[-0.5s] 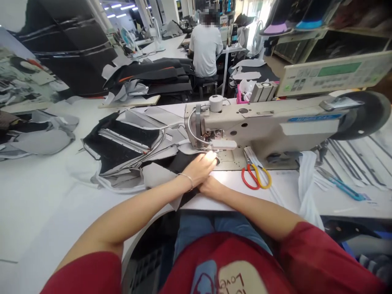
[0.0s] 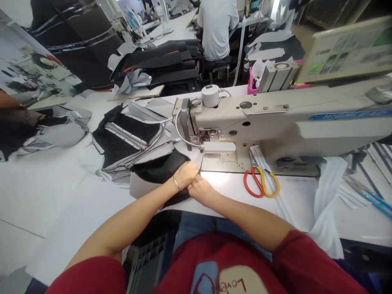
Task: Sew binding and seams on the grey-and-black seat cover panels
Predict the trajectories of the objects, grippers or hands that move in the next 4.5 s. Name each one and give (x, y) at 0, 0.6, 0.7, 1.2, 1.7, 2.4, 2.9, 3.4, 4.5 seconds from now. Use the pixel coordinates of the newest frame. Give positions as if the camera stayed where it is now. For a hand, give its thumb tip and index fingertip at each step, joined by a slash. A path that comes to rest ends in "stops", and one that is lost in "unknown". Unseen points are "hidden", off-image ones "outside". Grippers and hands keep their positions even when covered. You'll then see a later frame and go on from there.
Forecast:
grey-and-black seat cover: (144, 149) (142, 145) (142, 144) (140, 139) (132, 142) (127, 138) (130, 140) (139, 136) (140, 133)
left hand: (196, 171)/(194, 173) (198, 169)/(199, 169) (199, 165)/(200, 166) (199, 153)/(200, 155) (198, 164)/(197, 162) (196, 155)/(197, 156) (195, 169)/(195, 170) unknown
right hand: (191, 186)/(190, 185) (193, 182)/(192, 182) (194, 177)/(192, 177) (198, 165)/(195, 165) (206, 160)/(200, 159) (200, 156)/(202, 159) (197, 165)/(201, 165) (199, 166)/(198, 167) (199, 166)/(198, 166)

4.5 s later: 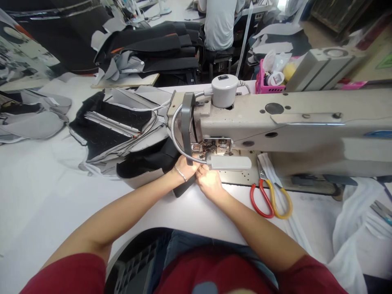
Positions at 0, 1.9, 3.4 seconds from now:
grey-and-black seat cover: (126, 135) (127, 135) (121, 149)
left hand: (199, 161)/(199, 164) (188, 162)/(188, 162) (198, 167)/(197, 169)
right hand: (198, 175)/(196, 175) (200, 185)/(188, 180) (191, 184)/(185, 176)

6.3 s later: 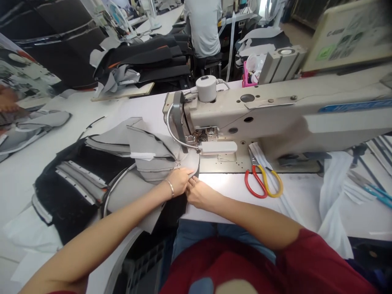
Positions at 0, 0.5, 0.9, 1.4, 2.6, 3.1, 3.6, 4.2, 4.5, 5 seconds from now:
grey-and-black seat cover: (107, 184) (109, 179) (110, 180) (101, 177) (102, 186) (102, 187) (103, 184) (104, 183) stops
left hand: (187, 181)/(194, 176) (192, 180)/(195, 177) (195, 167)/(198, 164) (195, 166)/(196, 167) (184, 176)/(186, 175) (188, 178)/(189, 180) (190, 177)/(193, 173) (187, 175)/(193, 174) (191, 172)/(195, 171) (195, 161)/(197, 162)
right hand: (187, 195)/(186, 189) (191, 198)/(189, 197) (190, 186)/(185, 184) (189, 178)/(186, 175) (179, 197)/(180, 197) (193, 166)/(189, 164) unknown

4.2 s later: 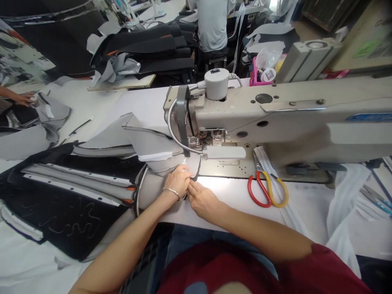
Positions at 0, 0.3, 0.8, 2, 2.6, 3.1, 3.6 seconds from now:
left hand: (187, 177)/(193, 177) (191, 174)/(195, 173) (196, 163)/(197, 163) (189, 165)/(192, 165) (198, 161)/(199, 164) stops
right hand: (190, 198)/(185, 188) (190, 193)/(188, 186) (194, 183)/(189, 176) (180, 196)/(184, 182) (182, 186)/(176, 175) (182, 184)/(177, 174) (182, 182)/(179, 170)

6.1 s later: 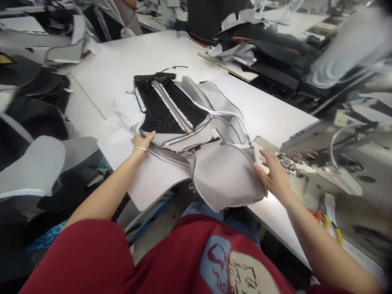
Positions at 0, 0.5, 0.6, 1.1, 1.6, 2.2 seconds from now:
grey-and-black seat cover: (193, 135) (214, 135) (214, 135) (209, 131) (208, 126) (192, 119)
right hand: (252, 164)/(257, 150) (285, 217)/(282, 205) (280, 212)/(278, 202) (266, 195)/(268, 196) (307, 130)/(305, 133) (237, 153)/(235, 153)

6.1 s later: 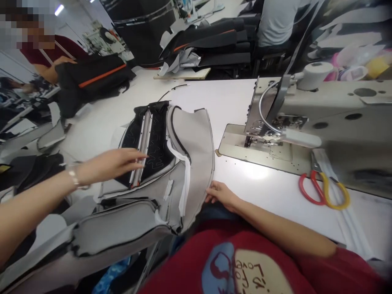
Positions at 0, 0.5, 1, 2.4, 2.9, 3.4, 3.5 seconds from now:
grey-and-black seat cover: (156, 178) (186, 165) (198, 158) (197, 161) (201, 155) stops
left hand: (143, 166)/(147, 158) (241, 194)/(232, 185) (258, 175)/(247, 173) (250, 178)/(244, 181) (253, 171)/(247, 174) (253, 175)/(247, 178) (253, 180)/(246, 182)
right hand: (205, 192)/(209, 192) (247, 160)/(253, 161) (257, 164)/(255, 167) (253, 181)/(253, 175) (258, 172)/(260, 168) (258, 181)/(257, 172) (258, 181)/(257, 172)

